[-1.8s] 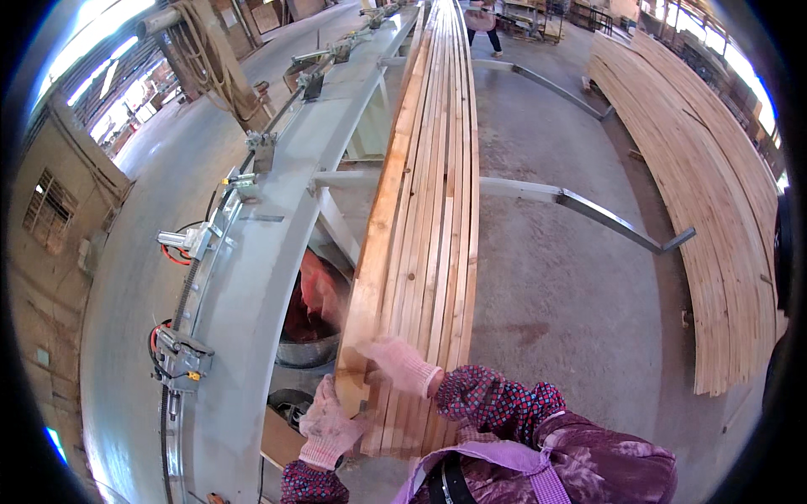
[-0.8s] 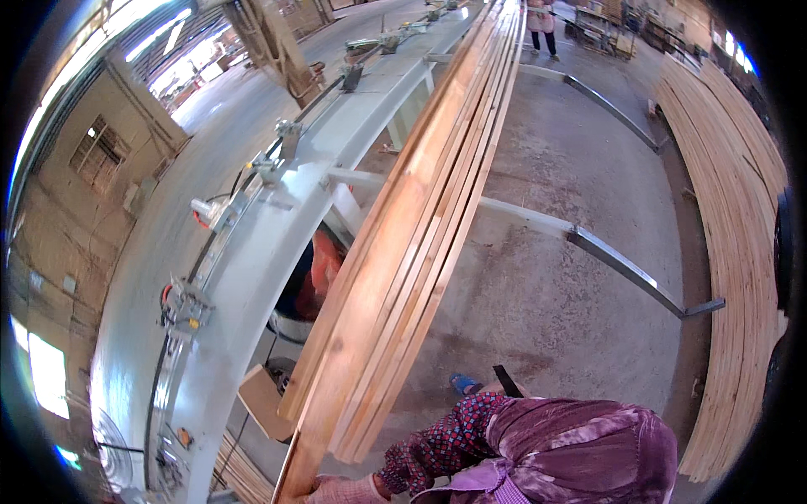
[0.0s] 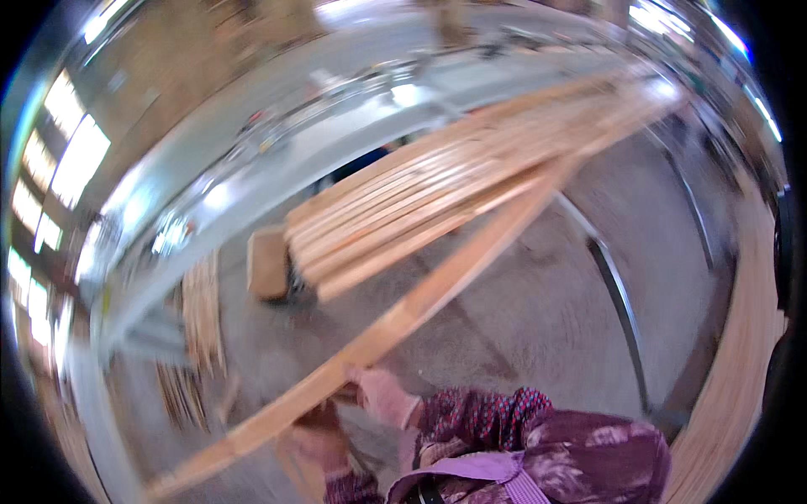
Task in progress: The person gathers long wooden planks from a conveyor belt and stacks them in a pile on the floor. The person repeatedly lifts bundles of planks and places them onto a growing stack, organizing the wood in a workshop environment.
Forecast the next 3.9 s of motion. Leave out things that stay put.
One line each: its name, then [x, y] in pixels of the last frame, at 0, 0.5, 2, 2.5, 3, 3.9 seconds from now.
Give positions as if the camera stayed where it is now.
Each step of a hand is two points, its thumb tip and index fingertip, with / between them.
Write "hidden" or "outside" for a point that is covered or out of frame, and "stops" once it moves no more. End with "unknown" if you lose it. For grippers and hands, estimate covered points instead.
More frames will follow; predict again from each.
single long wooden plank: [403, 315] [343, 494] outside hidden hidden hidden
left hand: [305, 397]/[307, 379] outside/[301, 503] outside unknown
right hand: [357, 366]/[346, 361] [484, 355]/[470, 345] outside outside unknown

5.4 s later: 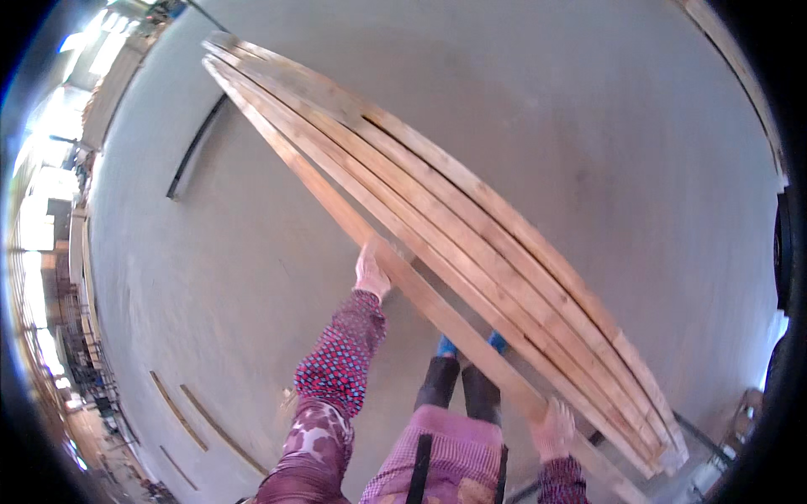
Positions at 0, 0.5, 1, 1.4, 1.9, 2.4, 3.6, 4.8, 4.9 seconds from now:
single long wooden plank: [406, 277] [468, 294] [479, 305] [491, 310] [497, 318] [539, 340] [574, 498] [600, 446] [611, 429]
left hand: [372, 240]/[383, 239] [440, 273]/[448, 279] [448, 287]/[449, 290] [457, 289]/[462, 295] [447, 305]/[441, 302] [449, 285]/[452, 292] outside [600, 468]/[623, 452] [607, 453]/[629, 439]
right hand: [534, 413]/[551, 401] [491, 342]/[505, 325] [494, 342]/[506, 323] [513, 361]/[523, 345] [503, 383]/[508, 367] [506, 404]/[509, 396] outside outside outside

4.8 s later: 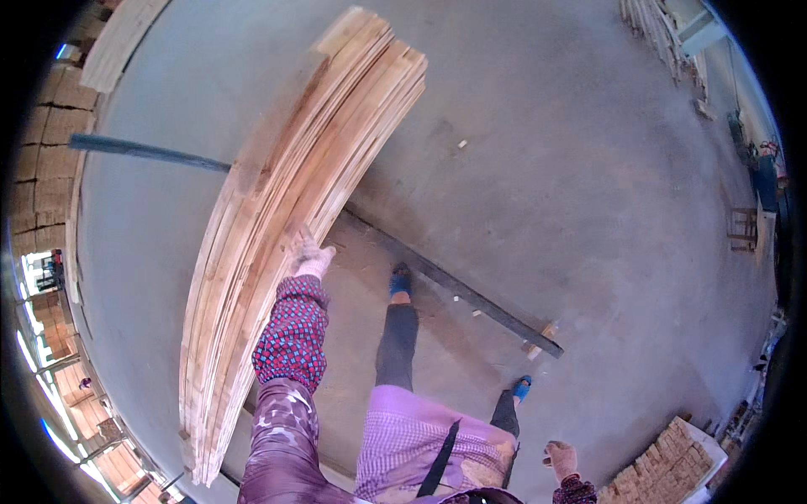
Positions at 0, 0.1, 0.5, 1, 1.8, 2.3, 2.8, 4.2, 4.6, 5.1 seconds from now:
single long wooden plank: [282, 290] [280, 266] [300, 245] [302, 242] hidden hidden hidden hidden hidden hidden
left hand: [334, 251]/[300, 226] [326, 236]/[299, 211] [317, 221]/[305, 206] [326, 211]/[314, 196] [618, 96]/[595, 78] [722, 148]/[713, 143] [738, 225]/[734, 227] unknown
right hand: [550, 447]/[548, 444] [528, 445]/[526, 444] [509, 418]/[510, 419] [512, 380]/[515, 382] [695, 221]/[684, 222] [682, 308]/[674, 312] [723, 307]/[716, 312] unknown

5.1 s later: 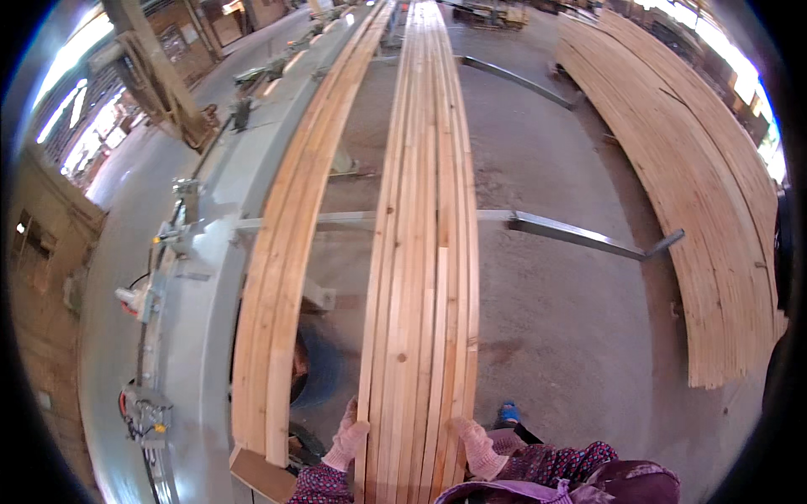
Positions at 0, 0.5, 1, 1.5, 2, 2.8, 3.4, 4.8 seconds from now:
bundle of long wooden planks: [426, 189] [515, 213] [759, 303] hidden hidden hidden hidden hidden
left hand: [365, 421]/[369, 408] [371, 410]/[393, 394] [649, 374]/[649, 340] [758, 330]/[750, 313] [765, 343]/[763, 323] unknown
right hand: [455, 422]/[452, 419] [456, 454]/[454, 435] [664, 388]/[643, 390] [747, 354]/[737, 349] [760, 337]/[753, 339] unknown

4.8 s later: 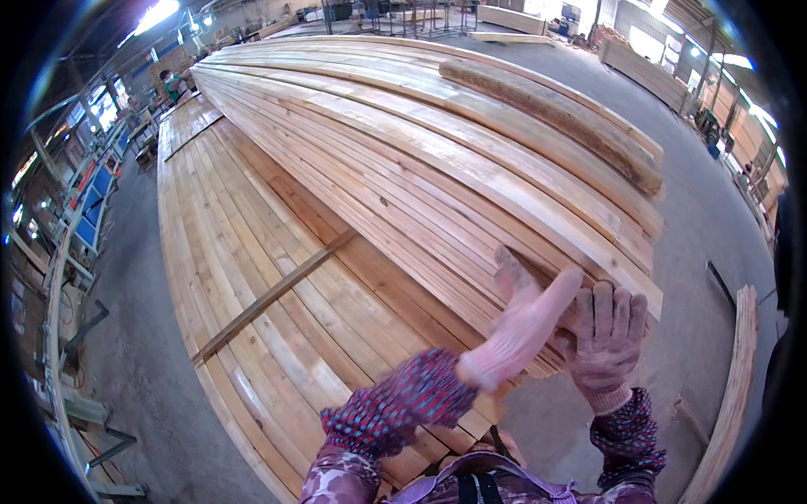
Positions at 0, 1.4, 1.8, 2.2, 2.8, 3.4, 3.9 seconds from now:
bundle of long wooden planks: [359, 161] [328, 119] [340, 131] [362, 124] [419, 155] [384, 162] [231, 96]
left hand: [555, 275]/[515, 255] [548, 211]/[519, 143] [558, 204]/[532, 145] [564, 243]/[541, 190] [575, 259]/[543, 222] [532, 383]/[502, 356] outside
right hand: [560, 334]/[586, 294] [583, 287]/[592, 260] [568, 282]/[579, 254] [560, 293]/[565, 270] [597, 289]/[603, 261] [591, 263]/[595, 245] [419, 436]/[414, 421]

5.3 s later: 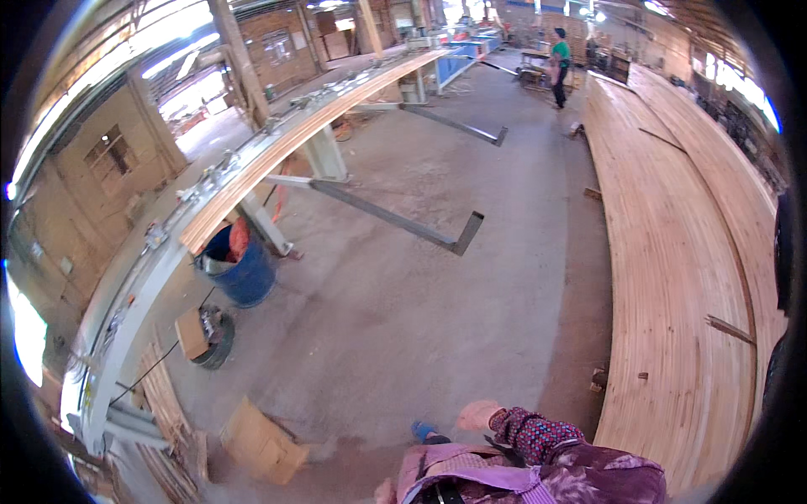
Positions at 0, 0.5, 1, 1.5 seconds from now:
left hand: [393, 478]/[390, 477] [363, 399]/[361, 398] [318, 375]/[315, 377] [290, 372]/[301, 377]
right hand: [462, 421]/[467, 419] [452, 402]/[459, 404] [359, 320]/[365, 323] [327, 380]/[337, 384]

